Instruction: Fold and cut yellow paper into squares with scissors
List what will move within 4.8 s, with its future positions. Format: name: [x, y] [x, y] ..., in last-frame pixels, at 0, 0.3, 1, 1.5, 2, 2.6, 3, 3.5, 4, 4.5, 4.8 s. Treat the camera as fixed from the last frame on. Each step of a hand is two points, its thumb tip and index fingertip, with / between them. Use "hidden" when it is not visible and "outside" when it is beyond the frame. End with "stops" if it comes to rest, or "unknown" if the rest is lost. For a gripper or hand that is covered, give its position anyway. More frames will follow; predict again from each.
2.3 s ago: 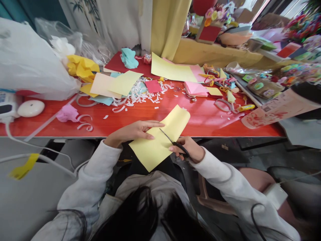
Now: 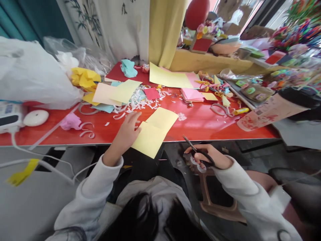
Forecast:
black-handled scissors: [197, 151] [195, 141] [213, 129] [187, 143] [180, 141] [174, 161] [195, 159] [167, 167] [166, 167] [162, 166] [163, 164]
pale yellow paper sheet: [147, 141] [143, 147] [155, 146] [158, 152] [151, 136] [151, 129] [148, 130] [143, 124] [145, 123] [148, 138] [153, 139]
left hand: [140, 127]/[142, 113] [131, 139]/[139, 135] [142, 140]/[142, 139] [167, 126]/[166, 128] [160, 135]/[164, 122] [147, 144]/[148, 138] [157, 144]/[160, 156] [143, 139]/[150, 150] [144, 133]/[150, 149] [145, 150]/[155, 163] [147, 151]/[155, 165]
right hand: [192, 154]/[186, 153] [184, 145]/[182, 132] [195, 134]/[202, 118] [176, 146]/[175, 136] [168, 141]/[173, 136] [168, 165]/[163, 154] [186, 157]/[181, 152] [158, 169]/[156, 164] [157, 169]/[154, 166] [153, 169]/[152, 167] [155, 165]/[153, 165]

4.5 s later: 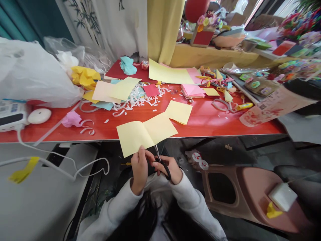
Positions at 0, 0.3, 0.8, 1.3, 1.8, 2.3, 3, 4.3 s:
black-handled scissors: [160, 162] [161, 160] [162, 160] [162, 159] [163, 158] [163, 157] [164, 153] [178, 154]
pale yellow paper sheet: [146, 134] [152, 135] [154, 133] [154, 133] [157, 135] [156, 136] [157, 137] [158, 150]
left hand: [143, 146]/[153, 159] [145, 147]/[154, 161] [151, 147]/[152, 162] [154, 145]/[153, 159] [156, 147]/[159, 154] [156, 148]/[159, 154] [157, 150]/[153, 163] [152, 140]/[158, 135]
right hand: [151, 164]/[151, 163] [153, 160]/[152, 161] [153, 160]/[154, 163] [153, 161]/[157, 164] [154, 160]/[157, 162] [154, 159]/[157, 160] [155, 156]/[161, 161] [170, 164]/[170, 155]

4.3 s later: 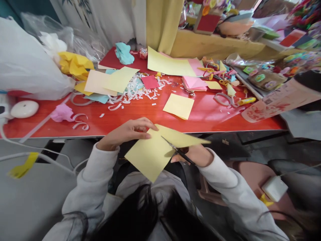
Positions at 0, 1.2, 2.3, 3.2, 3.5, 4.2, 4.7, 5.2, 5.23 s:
black-handled scissors: [178, 151] [172, 152] [170, 146] [167, 145] [169, 146] [194, 129] [192, 133] [197, 135] [198, 135]
pale yellow paper sheet: [158, 147] [161, 145] [160, 144] [157, 145] [149, 156] [151, 151] [159, 142] [166, 132] [166, 131]
left hand: [152, 136]/[157, 131] [151, 144]/[162, 134] [151, 143]/[162, 132] [152, 144]/[163, 132] [148, 141]/[158, 128] [145, 140]/[151, 125] [161, 123]/[161, 121] [160, 117]/[158, 115] [159, 117]/[158, 115]
right hand: [171, 162]/[170, 152] [165, 162]/[173, 159] [159, 156]/[169, 153] [156, 155]/[171, 155] [165, 158]/[164, 148] [180, 131]/[184, 121] [177, 139]/[179, 127] [184, 134]/[188, 122] [185, 134]/[189, 122]

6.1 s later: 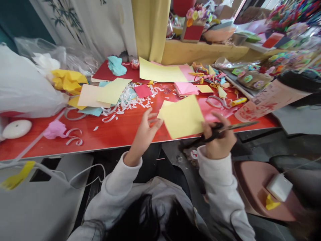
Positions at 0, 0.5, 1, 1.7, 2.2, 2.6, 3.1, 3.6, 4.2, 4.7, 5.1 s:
black-handled scissors: [221, 131] [204, 81] [204, 93] [202, 130] [190, 135] [182, 149] [175, 164] [175, 167] [177, 166] [174, 162] [172, 161]
pale yellow paper sheet: [184, 117] [187, 86] stops
pale yellow paper piece: [167, 109] [167, 109] [169, 108] [178, 130] [165, 136] [161, 138] [145, 132] [145, 137] [150, 138] [148, 136] [148, 135]
pale yellow paper square: [184, 117] [186, 83] [184, 82] hidden hidden hidden hidden hidden hidden hidden hidden
left hand: [159, 120]/[153, 109] [150, 119]/[147, 109] [164, 117]/[167, 115] [161, 126]/[165, 122] [134, 111]/[135, 104] [152, 133]/[146, 128] [136, 131]/[142, 115] [135, 135]/[142, 119] [141, 138]/[148, 122] [138, 136]/[145, 120] [138, 137]/[143, 120]
right hand: [204, 121]/[215, 110] [200, 83]/[200, 80] unknown

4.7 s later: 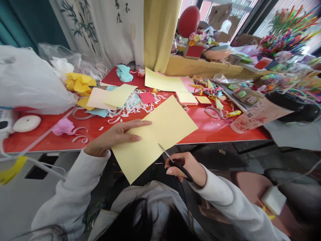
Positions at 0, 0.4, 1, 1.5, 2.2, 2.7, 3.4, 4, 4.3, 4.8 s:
black-handled scissors: [174, 163] [173, 162] [170, 159] [170, 157] [169, 155] [169, 155] [169, 154] [187, 142] [187, 134] [186, 139]
pale yellow paper piece: [153, 137] [153, 137] [155, 139] [156, 143] [155, 148] [153, 152] [150, 168] [139, 169] [141, 148] [161, 137]
pale yellow paper square: hidden hidden hidden hidden hidden hidden hidden [161, 125] [166, 128] [163, 136]
left hand: [144, 137]/[150, 123] [143, 138]/[148, 123] [145, 140]/[151, 126] [148, 144]/[156, 129] [151, 147]/[159, 133] [150, 143]/[158, 134] [152, 148]/[160, 137] [143, 144]/[147, 132] [139, 135]/[141, 121] [152, 133]/[155, 120]
right hand: [163, 173]/[168, 171] [160, 170]/[165, 169] [159, 167]/[162, 165] [159, 167]/[161, 162] [159, 164]/[158, 154] [160, 162]/[160, 156] [157, 159]/[158, 154] [176, 143]/[181, 133] [172, 136]/[179, 129] [175, 137]/[179, 132]

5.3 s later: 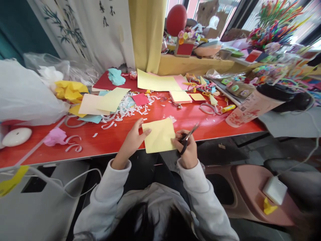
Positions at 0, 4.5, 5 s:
black-handled scissors: [186, 139] [184, 125] [184, 125]
pale yellow paper piece: [160, 135] [182, 95] [182, 97]
left hand: [152, 131]/[144, 119] [183, 90]/[181, 91] [176, 90]/[174, 92]
right hand: [172, 140]/[178, 134] [198, 99]/[199, 95] [198, 91]/[197, 92]

